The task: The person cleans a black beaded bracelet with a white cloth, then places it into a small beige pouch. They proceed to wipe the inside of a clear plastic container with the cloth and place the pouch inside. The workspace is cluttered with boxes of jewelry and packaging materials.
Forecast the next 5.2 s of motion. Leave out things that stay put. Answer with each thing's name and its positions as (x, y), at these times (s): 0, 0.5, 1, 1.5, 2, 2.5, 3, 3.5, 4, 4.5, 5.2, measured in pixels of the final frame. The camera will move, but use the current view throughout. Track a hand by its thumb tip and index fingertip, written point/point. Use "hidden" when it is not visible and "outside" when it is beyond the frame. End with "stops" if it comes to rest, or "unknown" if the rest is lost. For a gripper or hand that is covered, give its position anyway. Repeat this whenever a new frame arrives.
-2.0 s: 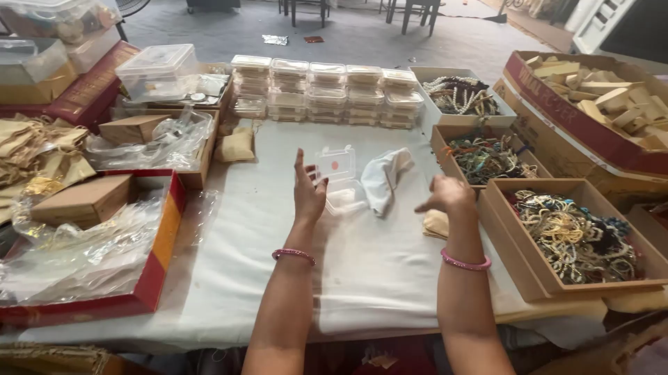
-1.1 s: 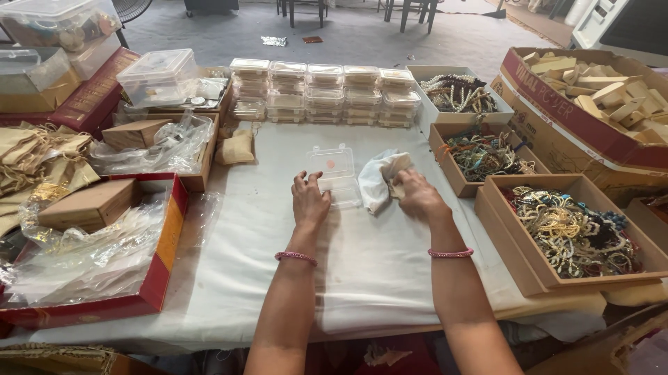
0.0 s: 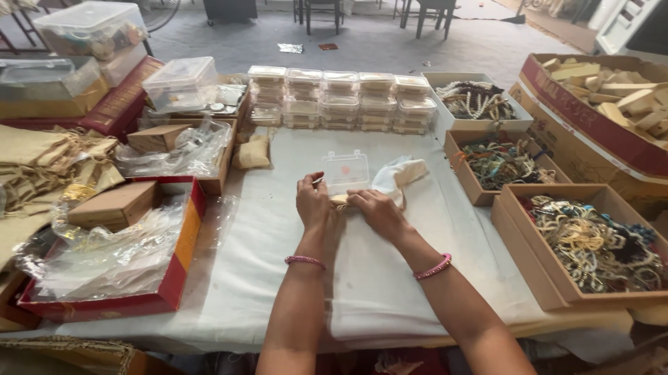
clear plastic container with red dot: (347, 181) (343, 186) (343, 184) (346, 183) (344, 182) (349, 201) (353, 210) (365, 211) (373, 209) (369, 207) (322, 140)
small beige pouch: (342, 199) (348, 196) (356, 195) (358, 195) (351, 189) (350, 200) hidden hidden hidden hidden hidden
white cloth: (397, 177) (397, 177) (397, 177) (395, 174) (410, 183) stops
left hand: (321, 181)/(321, 174) (352, 205)/(346, 201) (345, 200)/(345, 191) (358, 198)/(349, 201) (354, 203)/(346, 204) (329, 171)/(306, 155) (350, 201)/(339, 182) (355, 226)/(346, 189) (359, 213)/(347, 191) (359, 221)/(350, 192) (356, 223)/(358, 203)
right hand: (360, 201)/(351, 196) (360, 208)/(360, 203) (369, 192)/(369, 184) (378, 187)/(384, 182) (363, 196)/(364, 191) (397, 165)/(373, 165) (365, 197)/(364, 200) (365, 209)/(370, 205) (369, 214)/(375, 199) (372, 217)/(368, 201) (347, 158)/(345, 152)

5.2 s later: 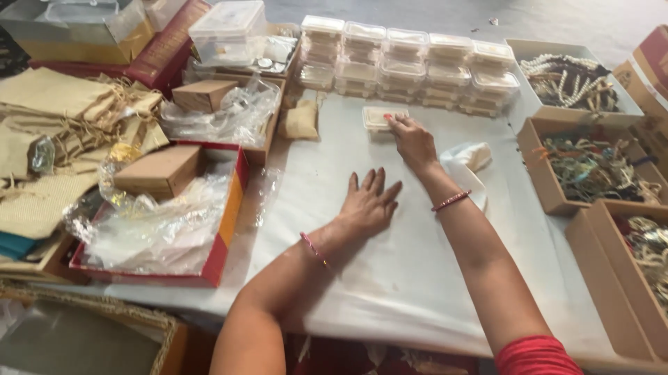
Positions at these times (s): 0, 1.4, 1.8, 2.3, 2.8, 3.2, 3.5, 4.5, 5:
clear plastic container with red dot: (384, 120) (296, 58) stops
white cloth: (467, 170) (467, 170) (467, 170) (467, 170) (467, 170) (467, 170) (421, 155) (342, 157) (351, 142)
left hand: (395, 204)/(398, 181) (299, 104)/(298, 79) (302, 79)/(295, 64) (340, 112)/(332, 96) (356, 180)/(348, 164) (330, 150)/(328, 145) (345, 171)/(340, 159) (332, 179)/(329, 171) (331, 178)/(333, 175)
right hand: (390, 128)/(389, 120) (529, 42)/(544, 19) (568, 64)/(561, 59) (609, 119)/(611, 109) (649, 9)/outside (425, 96)/(427, 89) (391, 163)/(403, 140) (357, 170)/(341, 160) (360, 169)/(350, 157)

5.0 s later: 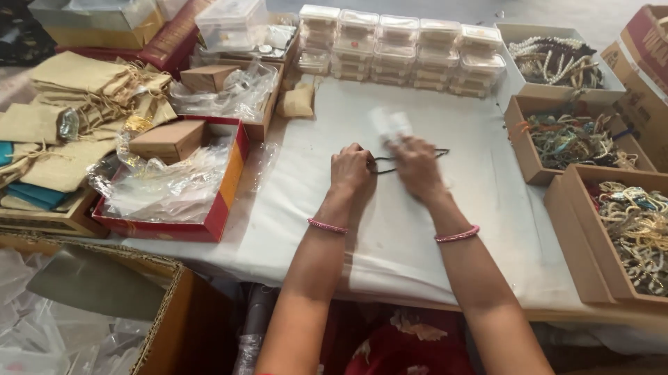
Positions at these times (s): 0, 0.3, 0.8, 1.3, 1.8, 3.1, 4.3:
white cloth: (394, 130) (443, 147) (382, 148) (430, 130) (442, 140) (468, 153) (468, 153)
black beaded bracelet: (388, 165) (400, 165) (408, 164) (398, 163) (400, 160) (382, 147) (385, 165)
left hand: (371, 167)/(373, 164) (373, 170)/(373, 168) (373, 175)/(372, 150) (373, 168)/(373, 160) (370, 166)/(370, 162) (376, 145)/(375, 146) (372, 139)/(377, 132)
right hand: (401, 157)/(391, 145) (440, 159)/(440, 161) (383, 172)/(380, 157) (423, 144)/(427, 136) (429, 154)/(443, 136) (389, 155)/(385, 140) (404, 147)/(407, 140)

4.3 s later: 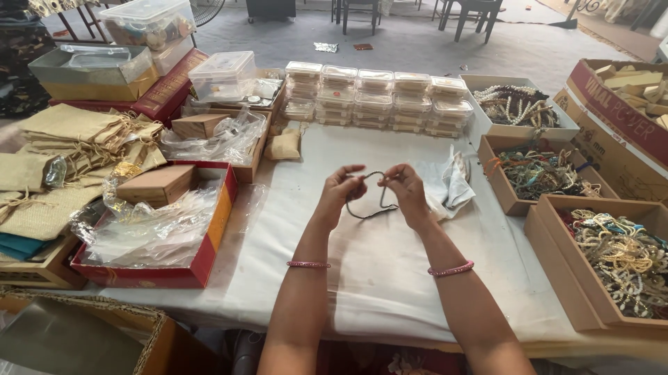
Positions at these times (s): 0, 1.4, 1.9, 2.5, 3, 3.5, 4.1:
white cloth: (445, 185) (445, 185) (445, 185) (445, 185) (445, 185) (431, 169) (376, 183)
black beaded bracelet: (368, 198) (357, 187) (371, 192) (363, 189) (362, 191) (355, 179) (373, 206)
left hand: (355, 174)/(359, 168) (347, 165)/(352, 156) (367, 170)/(375, 185) (360, 190)/(358, 174) (365, 179)/(366, 187) (354, 169)/(359, 174) (354, 193)/(357, 189)
right hand: (384, 180)/(387, 174) (367, 197)/(367, 188) (381, 180)/(386, 178) (370, 193)/(370, 189) (373, 185)/(371, 179) (432, 186)/(425, 178) (395, 194)/(392, 193)

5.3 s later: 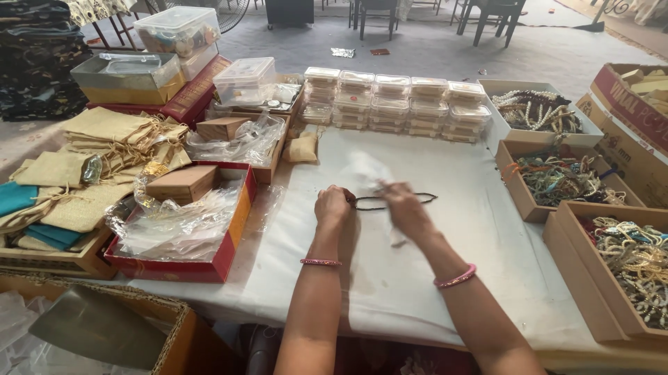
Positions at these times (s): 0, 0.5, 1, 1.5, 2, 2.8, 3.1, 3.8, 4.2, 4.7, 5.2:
white cloth: (376, 179) (436, 176) (455, 189) (481, 198) stops
left hand: (350, 202)/(354, 199) (351, 203)/(355, 199) (355, 203)/(351, 198) (369, 208)/(364, 192) (383, 195)/(381, 203) (386, 187)/(391, 193) (373, 185)/(375, 172) (379, 184)/(385, 179) (375, 198)/(373, 183) (379, 192)/(383, 195) (381, 195)/(380, 198)
right hand: (398, 195)/(384, 186) (438, 187)/(432, 177) (460, 196)/(460, 201) (386, 206)/(381, 190) (392, 186)/(398, 183) (394, 194)/(399, 191) (379, 214)/(372, 207) (381, 199)/(386, 195) (382, 202)/(386, 196) (390, 193)/(386, 189) (386, 194)/(386, 190)

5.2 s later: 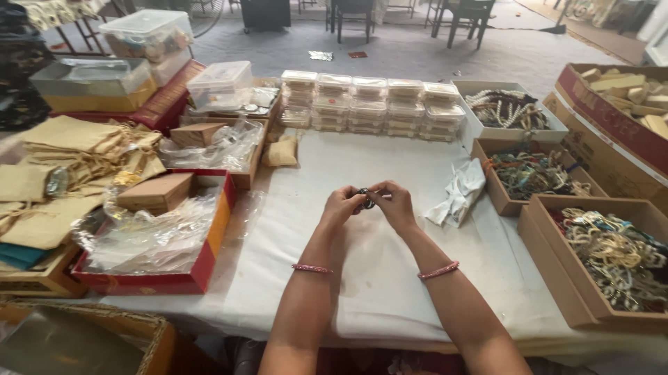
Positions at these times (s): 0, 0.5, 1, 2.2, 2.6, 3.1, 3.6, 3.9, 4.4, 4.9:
black beaded bracelet: (366, 198) (375, 189) (370, 201) (380, 203) (377, 204) (377, 204) (378, 206) (379, 204) stops
small clear plastic bag: hidden hidden hidden hidden hidden hidden (203, 194) (219, 160) (365, 187) (365, 202)
left hand: (365, 195)/(364, 199) (374, 191)/(371, 188) (372, 193)/(367, 191) (212, 161)/(210, 162) (183, 212)/(196, 206) (186, 214)/(197, 209) (195, 205)/(199, 202) (220, 171)/(208, 164) (372, 182)/(356, 186) (356, 190)/(347, 172)
right hand: (369, 195)/(370, 190) (382, 188)/(375, 177) (377, 190)/(368, 184) stops

